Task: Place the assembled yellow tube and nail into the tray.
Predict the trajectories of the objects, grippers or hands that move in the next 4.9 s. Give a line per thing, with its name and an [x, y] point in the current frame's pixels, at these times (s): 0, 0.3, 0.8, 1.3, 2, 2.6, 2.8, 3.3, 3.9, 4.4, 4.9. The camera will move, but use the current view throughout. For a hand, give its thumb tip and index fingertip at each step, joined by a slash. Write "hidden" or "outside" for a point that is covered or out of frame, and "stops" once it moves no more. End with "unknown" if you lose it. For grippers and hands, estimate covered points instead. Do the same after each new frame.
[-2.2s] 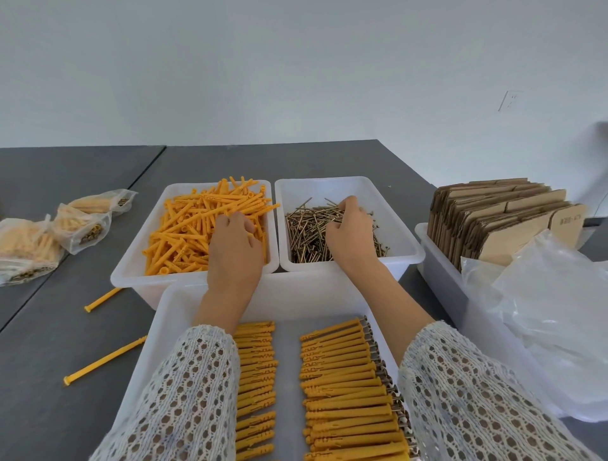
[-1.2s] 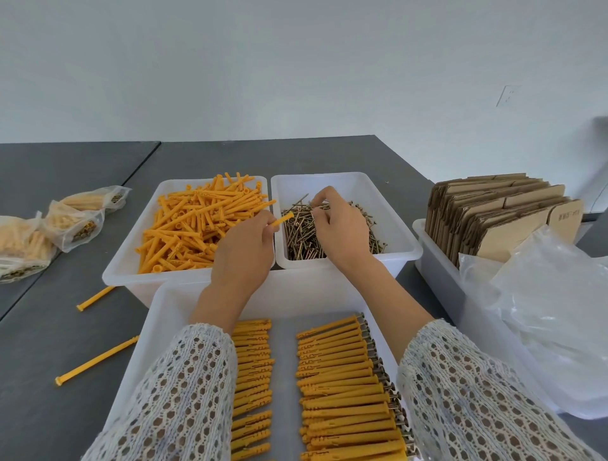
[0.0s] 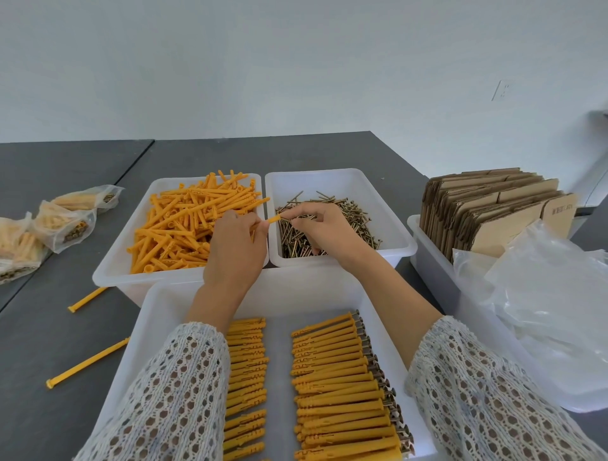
yellow plastic tube: [273, 220] [273, 221] [275, 222] [278, 231] [313, 232] [340, 290] [336, 310] [313, 321] [291, 332] [298, 327] [321, 318]
metal nail: [298, 217] [296, 216] [295, 218] [287, 230] [328, 247] [369, 263] [355, 275] [358, 312] hidden hidden [351, 310]
left hand: [261, 218]/[261, 227] [263, 218]/[264, 226] [264, 218]/[264, 232] [264, 224]/[263, 244] [299, 224]/[299, 242] [349, 284]/[352, 292] [342, 301]/[344, 309] [328, 306]/[336, 297] [320, 312]/[330, 296] [325, 312]/[337, 308] [339, 272]/[336, 280]
right hand: [297, 218]/[281, 216] [296, 216]/[282, 213] [298, 218]/[284, 217] [288, 228]/[285, 235] [318, 184]/[296, 211] [356, 195]/[329, 204] [354, 198]/[330, 204] [344, 203]/[326, 206] [338, 207]/[322, 208] [338, 208]/[321, 209] [323, 222]/[327, 231]

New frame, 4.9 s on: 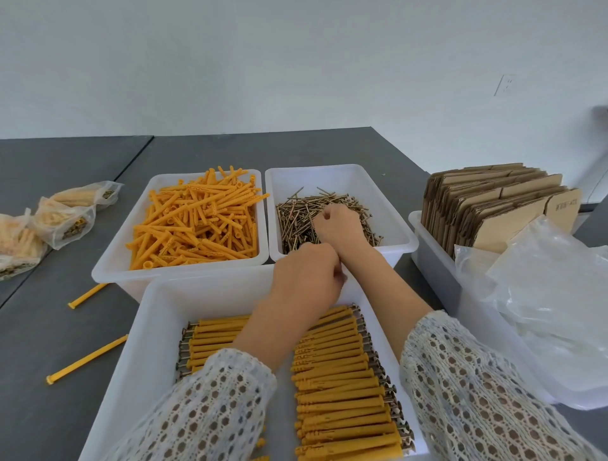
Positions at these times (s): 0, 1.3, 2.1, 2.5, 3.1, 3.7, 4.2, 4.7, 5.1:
yellow plastic tube: hidden hidden hidden [274, 221] [285, 226] [287, 230] [284, 221] [293, 271] [301, 313]
metal nail: hidden hidden hidden hidden [304, 217] [314, 210] [292, 212] [350, 283] [354, 292]
left hand: [339, 268]/[337, 276] [233, 236]/[224, 246] [251, 215]/[266, 204] [280, 222]/[285, 217] [285, 228]/[284, 227] [290, 227]/[288, 229] [284, 218]/[286, 224] [345, 270]/[328, 278] [337, 298]/[351, 305]
right hand: [323, 218]/[327, 227] [307, 236]/[317, 247] [303, 200]/[324, 239] [304, 214]/[316, 215] [322, 191]/[304, 211] [327, 195]/[314, 206] [299, 195]/[287, 217] [367, 193]/[343, 198] [361, 193]/[336, 201]

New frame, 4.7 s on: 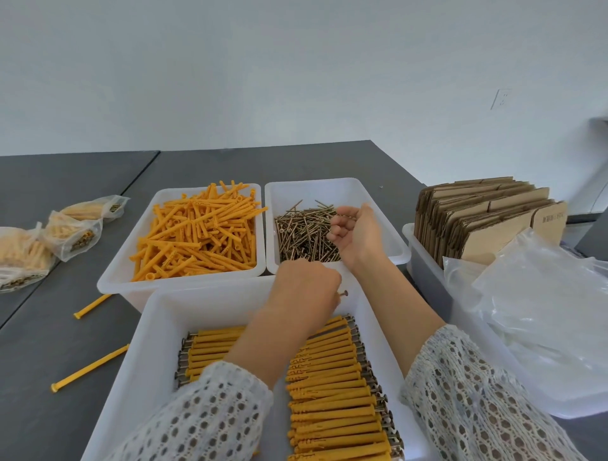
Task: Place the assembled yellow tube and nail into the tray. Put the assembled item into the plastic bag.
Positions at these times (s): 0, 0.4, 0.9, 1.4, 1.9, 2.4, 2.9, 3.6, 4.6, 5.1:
yellow plastic tube: [289, 283] [296, 323] [307, 326] [319, 329] stops
metal nail: [343, 294] [345, 300] [347, 307] [349, 314] stops
small clear plastic bag: hidden hidden hidden [585, 303] [587, 318] [368, 365] [223, 385] [233, 338] [265, 345] [260, 337]
left hand: [339, 282]/[322, 289] [331, 309]/[345, 316] [332, 325]/[335, 299] [283, 393]/[291, 371] [278, 379]/[291, 376] [263, 288]/[332, 314] [253, 300]/[239, 330] [259, 293]/[229, 296] [290, 361]/[285, 276] [288, 347]/[282, 269]
right hand: [361, 207]/[337, 212] [354, 206]/[330, 214] [335, 223]/[325, 238] [429, 295]/[428, 253] [522, 321]/[508, 301] [387, 396]/[351, 337] [276, 314]/[268, 269] [282, 285]/[277, 306] [328, 390]/[337, 381] [338, 381]/[343, 375]

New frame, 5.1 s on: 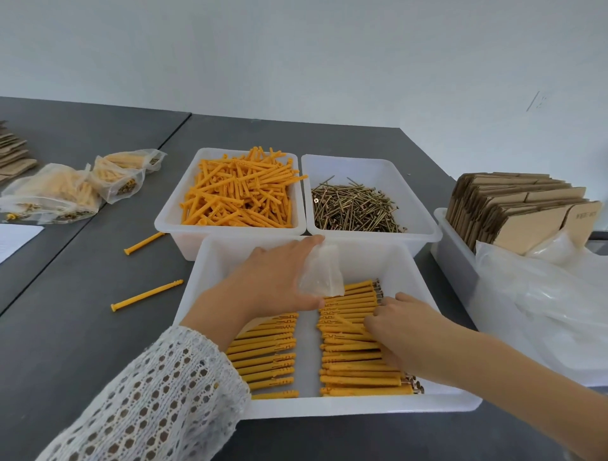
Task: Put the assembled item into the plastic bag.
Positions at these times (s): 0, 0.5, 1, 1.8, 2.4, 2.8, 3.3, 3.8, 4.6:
small clear plastic bag: [313, 280] [292, 283] [285, 294] [283, 288] [273, 310] [273, 309] [274, 308] [286, 308] [281, 303]
pair of yellow tubes with nails: [350, 327] [372, 245] [310, 287] [294, 295] [286, 320] [285, 319] [284, 318] hidden hidden
pair of yellow tubes with nails: hidden hidden hidden [349, 296] [344, 305] [345, 306] [341, 272] [306, 298] [295, 313]
pair of yellow tubes with nails: hidden hidden hidden hidden hidden hidden [350, 293] [345, 295] [339, 299]
left hand: [327, 298]/[325, 230] [331, 289]/[327, 230] [331, 274]/[336, 271] [320, 262]/[321, 282] [319, 289]/[309, 322] [316, 287]/[310, 318] [318, 287]/[308, 318] [328, 295]/[329, 306] [321, 283]/[319, 291]
right hand: [366, 335]/[369, 332] [408, 231]/[402, 250] [327, 254]/[327, 266] [356, 249]/[340, 262] [364, 293]/[348, 275] [362, 294]/[345, 280] [372, 269]/[362, 277] [333, 279]/[319, 291] [345, 294]/[342, 284]

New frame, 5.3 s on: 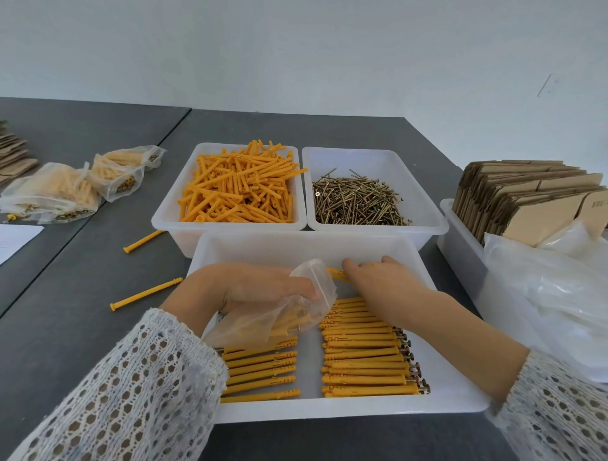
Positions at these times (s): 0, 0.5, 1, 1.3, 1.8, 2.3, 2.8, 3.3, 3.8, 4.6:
small clear plastic bag: [274, 309] [271, 306] [272, 311] [272, 311] [280, 317] [282, 307] [280, 309] [281, 310] [279, 311] [275, 324]
pair of yellow tubes with nails: [336, 274] [335, 256] [305, 311] [300, 314] [304, 314] [296, 310] hidden hidden hidden hidden
pair of yellow tubes with nails: hidden hidden hidden hidden hidden [341, 305] [339, 300] [335, 278] [334, 261] [297, 314]
left hand: [320, 293]/[318, 305] [314, 283]/[312, 297] [319, 295]/[328, 296] [326, 301]/[326, 305] [332, 303]/[337, 306] [327, 282]/[333, 286] [323, 282]/[323, 297] [325, 282]/[327, 290] [323, 283]/[324, 292] [325, 304]/[330, 305]
right hand: [360, 280]/[343, 264] [352, 249]/[351, 258] [322, 288]/[322, 295] [320, 292]/[312, 295] [332, 285]/[323, 288] [348, 266]/[342, 262] [355, 297]/[351, 297] [354, 281]/[339, 274] [357, 253]/[355, 260] [333, 292]/[318, 295]

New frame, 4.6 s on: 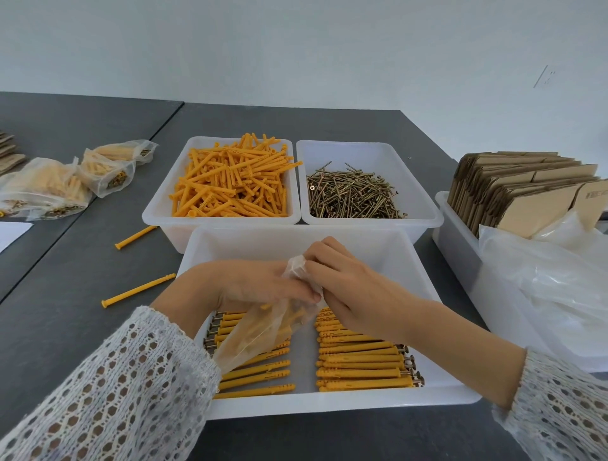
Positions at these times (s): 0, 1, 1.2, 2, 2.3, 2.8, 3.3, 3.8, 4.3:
small clear plastic bag: [268, 318] [275, 307] [274, 307] [272, 310] [271, 309] [272, 304] [267, 320] [266, 325] [272, 323]
pair of yellow tubes with nails: [328, 314] [328, 314] [333, 306] [327, 273] [324, 248] [325, 242] [298, 306] [296, 315] [303, 318]
left hand: [319, 298]/[324, 299] [321, 288]/[318, 284] [321, 288]/[316, 289] [322, 291]/[321, 291] [321, 291]/[319, 290] [320, 280]/[324, 278] [324, 296]/[323, 292] [322, 306]/[331, 294] [328, 311]/[330, 299]
right hand: [326, 286]/[312, 290] [335, 297]/[341, 292] [339, 307]/[352, 308] [335, 280]/[330, 273] [342, 252]/[338, 249] [342, 245]/[340, 249] [321, 290]/[319, 289] [317, 289]/[313, 290] [315, 287]/[312, 289]

